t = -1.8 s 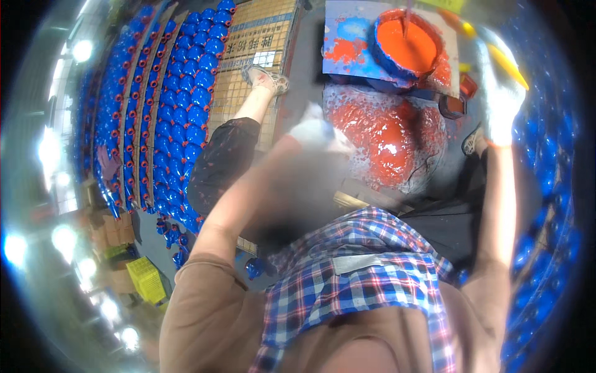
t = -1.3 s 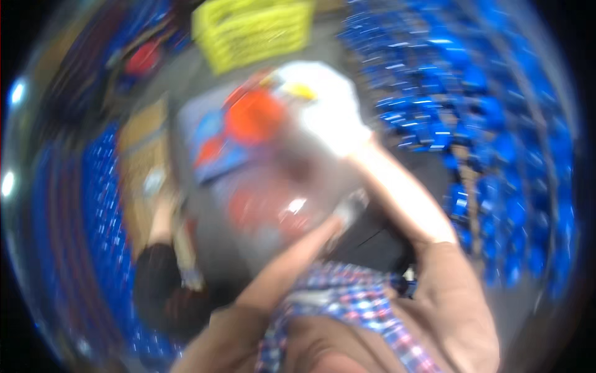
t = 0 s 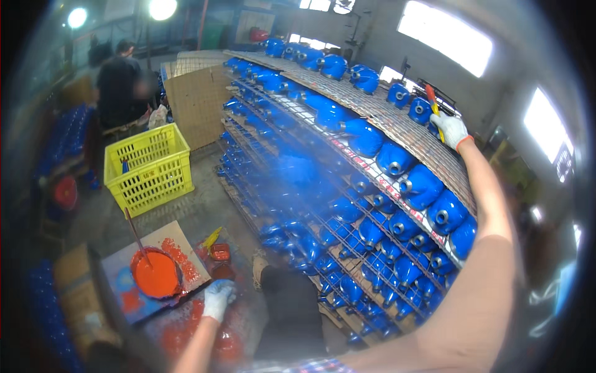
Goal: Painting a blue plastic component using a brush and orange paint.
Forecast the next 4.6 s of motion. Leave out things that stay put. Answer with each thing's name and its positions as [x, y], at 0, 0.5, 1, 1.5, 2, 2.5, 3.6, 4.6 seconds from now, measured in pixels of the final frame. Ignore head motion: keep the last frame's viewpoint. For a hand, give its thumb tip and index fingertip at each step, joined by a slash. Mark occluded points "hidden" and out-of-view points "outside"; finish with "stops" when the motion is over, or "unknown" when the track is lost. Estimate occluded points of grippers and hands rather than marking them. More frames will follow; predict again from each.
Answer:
yellow-handled paintbrush: [436, 110] [429, 98] [339, 73] [187, 268] [198, 285] [172, 297] [204, 305] [209, 275]
blue plastic component: [435, 129] [425, 121] [266, 180] [166, 335] [170, 358] [181, 350] [171, 351] [156, 326]
left hand: [228, 289]/[231, 285] [234, 283]/[236, 277] [154, 279]/[162, 270] [138, 325]/[172, 315] [159, 357]/[164, 336] [182, 360]/[167, 336] [171, 341]/[186, 335] [131, 309]/[147, 302]
right hand: [434, 125]/[433, 120] [424, 112]/[424, 113] [323, 133]/[347, 122] [193, 257]/[181, 260] [196, 275]/[195, 277] [166, 299]/[173, 296] [213, 311]/[208, 300] [212, 269]/[211, 268]

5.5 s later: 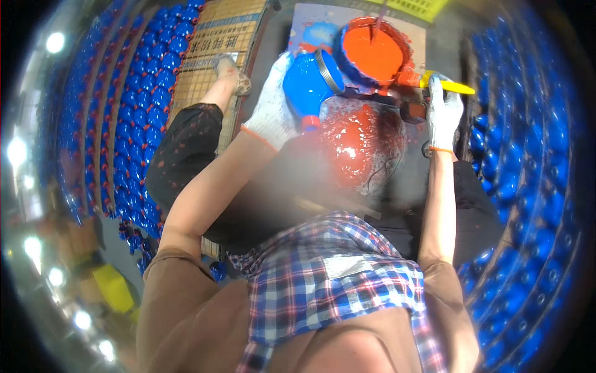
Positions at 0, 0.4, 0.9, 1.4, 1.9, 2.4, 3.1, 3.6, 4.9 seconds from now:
yellow-handled paintbrush: [428, 81] [440, 116] [433, 111] [454, 164] [449, 108] [438, 155] [430, 164] [411, 79] [431, 125]
blue plastic component: [311, 84] [360, 147] [362, 154] [365, 143] [365, 133] [360, 121] [348, 112] [358, 137] [343, 117]
left hand: [284, 54]/[314, 61] [333, 158]/[364, 155] [336, 167]/[362, 187] [375, 169]/[367, 114] [366, 158]/[360, 103] [374, 134]/[364, 102] [336, 95]/[364, 92] [345, 146]/[357, 112] [341, 117]/[372, 115]
right hand: [435, 79]/[433, 77] [461, 107]/[443, 102] [424, 117]/[431, 91] [451, 163]/[450, 151] [448, 109]/[452, 95] [427, 155]/[435, 144] [423, 183]/[428, 173] [413, 64]/[411, 70] [433, 140]/[438, 125]

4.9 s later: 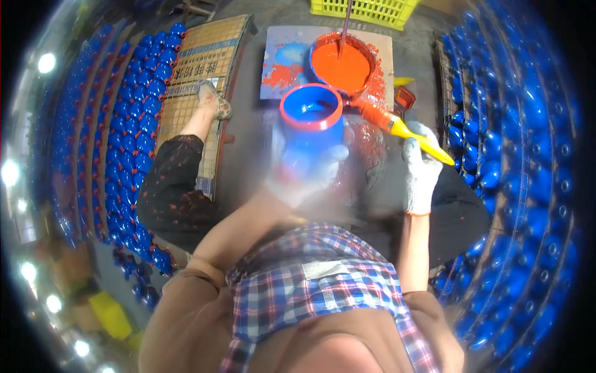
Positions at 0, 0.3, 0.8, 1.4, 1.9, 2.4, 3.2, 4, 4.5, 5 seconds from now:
yellow-handled paintbrush: [400, 129] [403, 136] [362, 173] [369, 180] [430, 161] [440, 156] [397, 85] [397, 87] [523, 72] hidden
blue plastic component: [310, 131] [311, 124] [303, 116] [306, 106] [299, 90] [297, 66] [167, 221] [159, 242] hidden hidden
left hand: [308, 131]/[338, 126] [287, 106]/[328, 118] [313, 119]/[319, 108] [276, 93]/[306, 90] [330, 125]/[259, 64] [329, 104]/[257, 31] [169, 212]/[160, 219] [165, 239]/[152, 241] [182, 218]/[168, 222] [202, 140]/[191, 136]
right hand: [405, 142]/[408, 127] [408, 151]/[415, 134] [363, 190]/[369, 179] [368, 194]/[375, 183] [428, 171]/[437, 162] [441, 170]/[448, 160] [367, 78]/[367, 58] [377, 88]/[372, 58] [507, 90]/[504, 66] unknown

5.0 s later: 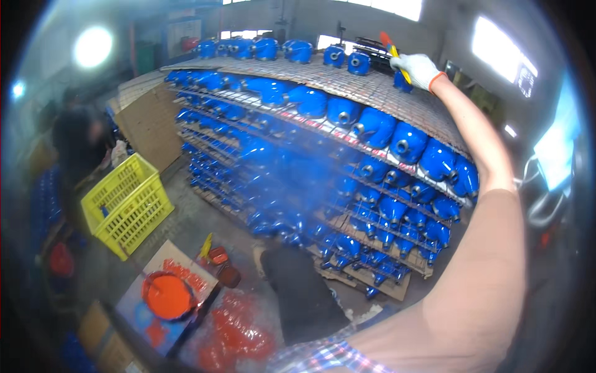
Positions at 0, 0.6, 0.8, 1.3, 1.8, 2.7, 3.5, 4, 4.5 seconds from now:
yellow-handled paintbrush: [396, 56] [390, 69] [378, 50] [238, 116] [209, 279] [211, 302] [217, 318] [228, 316] [224, 308]
blue plastic component: [402, 80] [386, 75] [380, 74] [195, 368] [219, 363] [230, 362] [228, 359] [237, 366] [210, 367]
left hand: outside outside outside [135, 340]/[124, 319] [182, 368]/[210, 345] [241, 369]/[214, 353] [238, 370]/[212, 354] [228, 368]/[225, 359] [197, 357]/[209, 346]
right hand: [397, 69]/[394, 66] [391, 81]/[391, 80] [376, 63]/[376, 66] [278, 193]/[275, 162] [221, 252]/[200, 266] [202, 296]/[208, 297] [216, 326]/[213, 321] [235, 315]/[227, 311] [230, 310]/[224, 302]

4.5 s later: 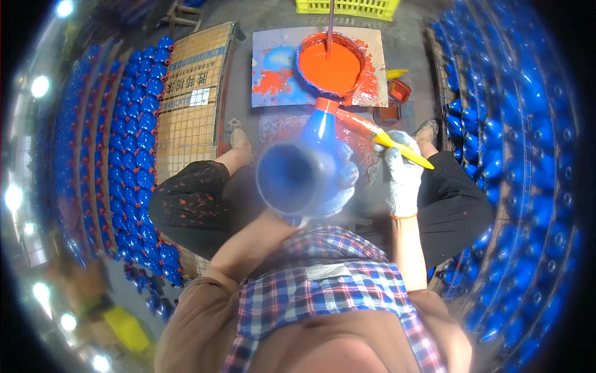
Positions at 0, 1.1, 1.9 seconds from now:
yellow-handled paintbrush: [384, 139] [397, 133] [403, 143]
blue plastic component: [300, 170] [310, 166] [317, 162]
left hand: [305, 149]/[338, 156] [291, 175]/[313, 140] [280, 137]/[324, 142]
right hand: [389, 148]/[389, 134] [402, 127]/[398, 123] [403, 147]/[410, 133]

